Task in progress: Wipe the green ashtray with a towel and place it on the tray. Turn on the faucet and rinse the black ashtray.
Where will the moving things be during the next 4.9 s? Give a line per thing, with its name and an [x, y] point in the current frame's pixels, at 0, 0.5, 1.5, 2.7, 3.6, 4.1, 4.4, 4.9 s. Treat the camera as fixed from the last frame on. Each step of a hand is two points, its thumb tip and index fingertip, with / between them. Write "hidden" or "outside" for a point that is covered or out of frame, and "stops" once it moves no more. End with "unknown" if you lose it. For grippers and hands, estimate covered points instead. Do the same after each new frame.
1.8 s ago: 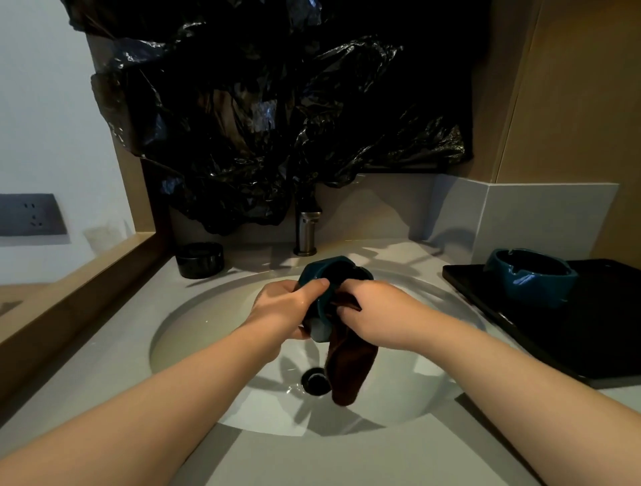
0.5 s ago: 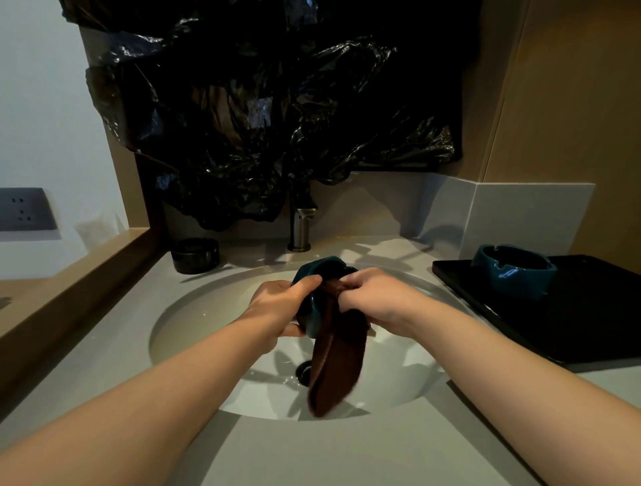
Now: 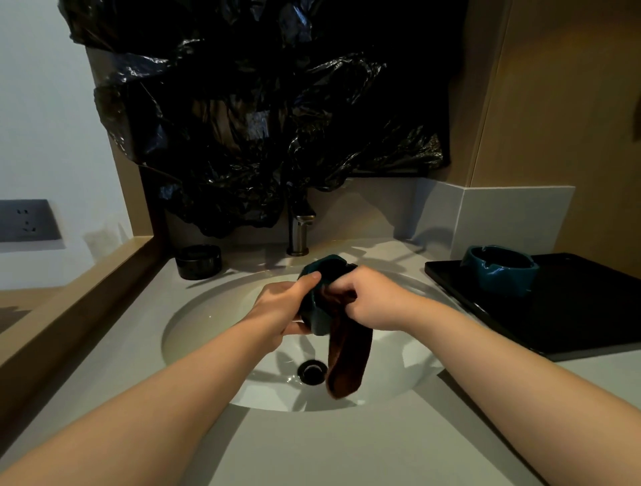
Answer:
green ashtray: [322, 289] [332, 293] [390, 274] [472, 247] [540, 269] [534, 268] [533, 267] [548, 262]
brown towel: [349, 351] [388, 346] [554, 358] [577, 401] stops
left hand: [321, 274]/[321, 292] [330, 273]/[322, 292] [403, 260]/[389, 273] [466, 232]/[461, 254] [475, 291]/[455, 274] [484, 300]/[452, 269] [483, 300]/[452, 270] [468, 285]/[446, 266]
right hand: [347, 303]/[324, 312] [363, 306]/[345, 310] [559, 309]/[526, 275] [553, 238]/[550, 254] [587, 256]/[601, 271] [557, 256]/[590, 265] [552, 269]/[582, 263] [512, 250]/[532, 225]

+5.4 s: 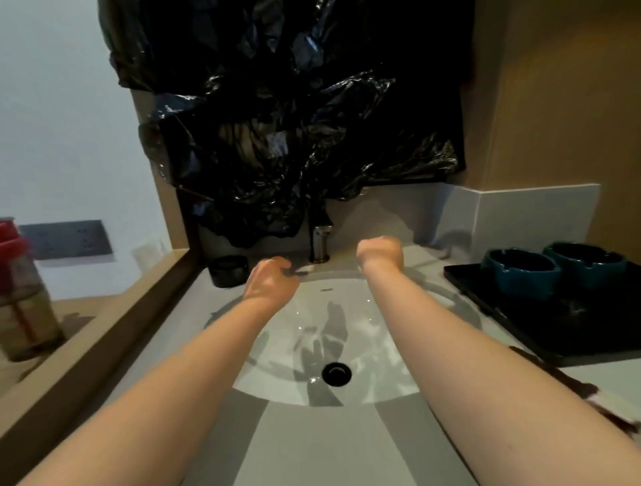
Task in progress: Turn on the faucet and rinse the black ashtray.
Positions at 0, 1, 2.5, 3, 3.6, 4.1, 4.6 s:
black ashtray: [229, 271] [294, 264] [328, 281] stops
left hand: [294, 275]/[287, 260] [307, 270]/[276, 240] [342, 292]/[309, 251] [342, 294]/[311, 253] [339, 299]/[317, 259] [316, 294]/[310, 279] [320, 284]/[318, 263]
right hand: [364, 247]/[366, 247] [344, 273]/[354, 269] [338, 190]/[334, 195] [339, 185]/[330, 197] [338, 278]/[337, 285] [346, 294]/[339, 279] [343, 283]/[336, 286]

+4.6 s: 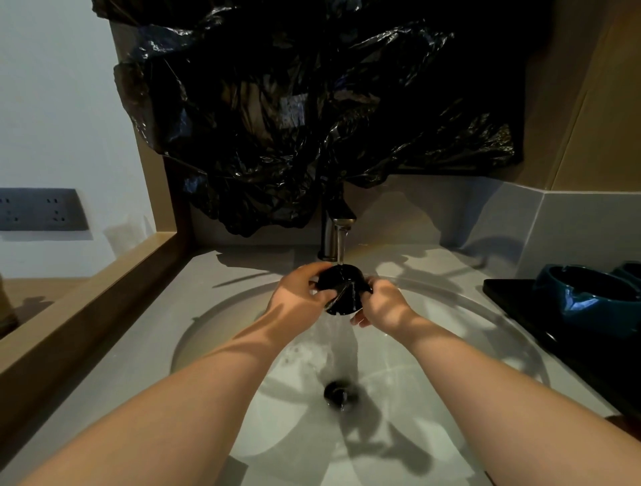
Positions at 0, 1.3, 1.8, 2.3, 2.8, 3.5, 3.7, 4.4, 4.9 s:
black ashtray: [343, 289] [336, 297] [336, 300] [347, 298] [343, 300] [340, 302] stops
left hand: [333, 289]/[332, 262] [317, 281]/[322, 284] [317, 310]/[327, 311] [333, 302]/[341, 299] [327, 297]/[331, 299] [323, 295]/[327, 297] stops
right hand: [360, 289]/[351, 292] [352, 305]/[337, 307] [345, 283]/[351, 293] [347, 284]/[356, 290] [351, 294]/[359, 303] [349, 294]/[356, 307] [340, 296]/[352, 306] [340, 293]/[354, 305] [344, 297]/[352, 307]

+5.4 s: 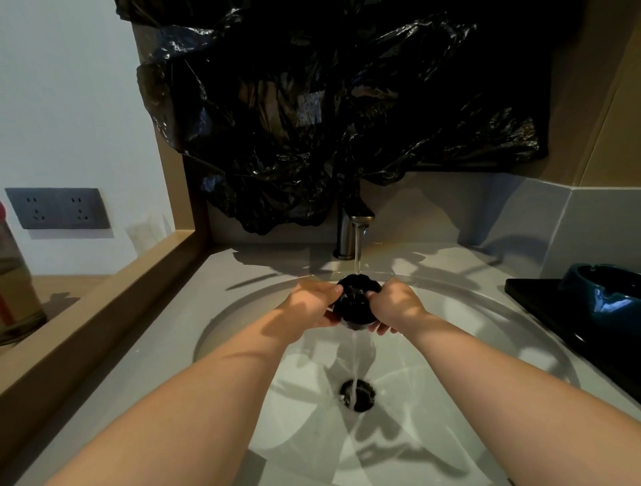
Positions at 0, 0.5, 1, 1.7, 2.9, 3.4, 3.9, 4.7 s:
black ashtray: [358, 301] [352, 302] [357, 299] [355, 301] [356, 302] [357, 301] [359, 288] [357, 281]
left hand: [339, 288]/[342, 290] [330, 284]/[335, 287] [347, 302]/[347, 279] [351, 301]/[348, 270] [339, 284]/[346, 288] [340, 280]/[345, 281] [341, 289]/[336, 279] [357, 294]/[355, 261]
right hand: [367, 292]/[371, 312] [362, 287]/[364, 301] [369, 294]/[364, 284] [366, 292]/[361, 292] [350, 313]/[365, 310] [365, 302]/[370, 299] [366, 284]/[360, 297] [357, 258]/[354, 283]

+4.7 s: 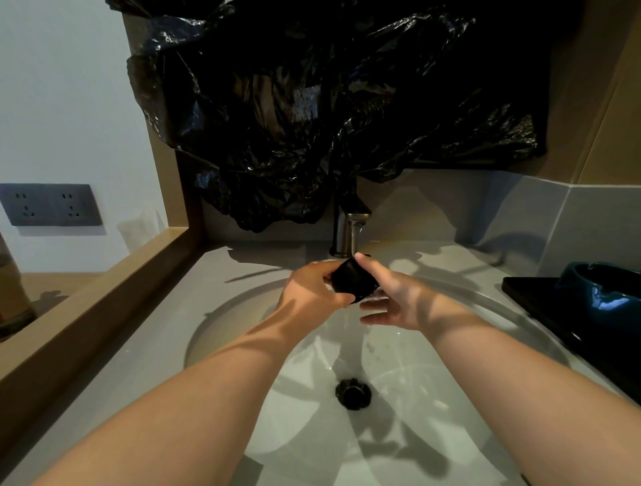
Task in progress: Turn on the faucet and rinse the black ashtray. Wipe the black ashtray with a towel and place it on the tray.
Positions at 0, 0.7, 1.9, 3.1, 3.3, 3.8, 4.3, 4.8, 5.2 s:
black ashtray: [354, 280] [361, 285] [351, 279] [351, 274] [350, 268] [351, 284] [365, 302] [417, 343] [426, 350]
left hand: [353, 292]/[352, 259] [344, 282]/[347, 287] [347, 288]/[333, 268] [349, 290]/[339, 265] [348, 287]/[340, 265] [342, 293]/[342, 274] [370, 298]/[349, 294] [410, 337]/[388, 332] [417, 344]/[404, 344]
right hand: [354, 256]/[351, 281] [373, 282]/[352, 272] [360, 266]/[351, 273] [406, 239]/[404, 213] [390, 202]/[386, 149] [384, 221]/[380, 172] [401, 262]/[407, 206] [576, 340]/outside outside/[573, 397]

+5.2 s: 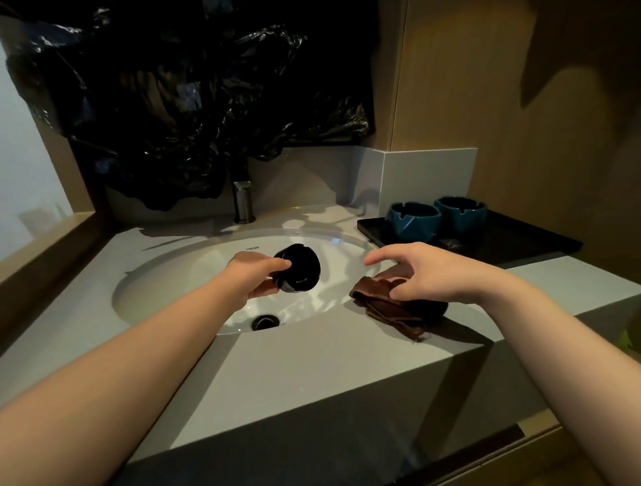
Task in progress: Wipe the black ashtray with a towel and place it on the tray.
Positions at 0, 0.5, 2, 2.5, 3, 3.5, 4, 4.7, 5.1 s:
brown towel: [399, 307] [362, 272] [331, 273] [301, 242] [309, 269] [308, 274] [301, 272] [294, 251] [316, 273]
black ashtray: [296, 268] [288, 258] [279, 234] [265, 233] [263, 238] [260, 235] [259, 225] [264, 235] [262, 224]
left hand: [289, 263]/[283, 267] [279, 253]/[270, 258] [275, 247]/[266, 222] [267, 241]/[259, 217] [262, 240]/[258, 219] [258, 234]/[250, 217] [258, 233]/[246, 214] [265, 240]/[254, 226] [256, 231]/[241, 214]
right hand: [384, 293]/[355, 263] [351, 236]/[341, 229] [294, 239]/[290, 231] [280, 208]/[280, 197] [281, 228]/[260, 212] [290, 235]/[268, 209] [288, 228]/[266, 194] [284, 228]/[252, 205] [290, 222]/[277, 199]

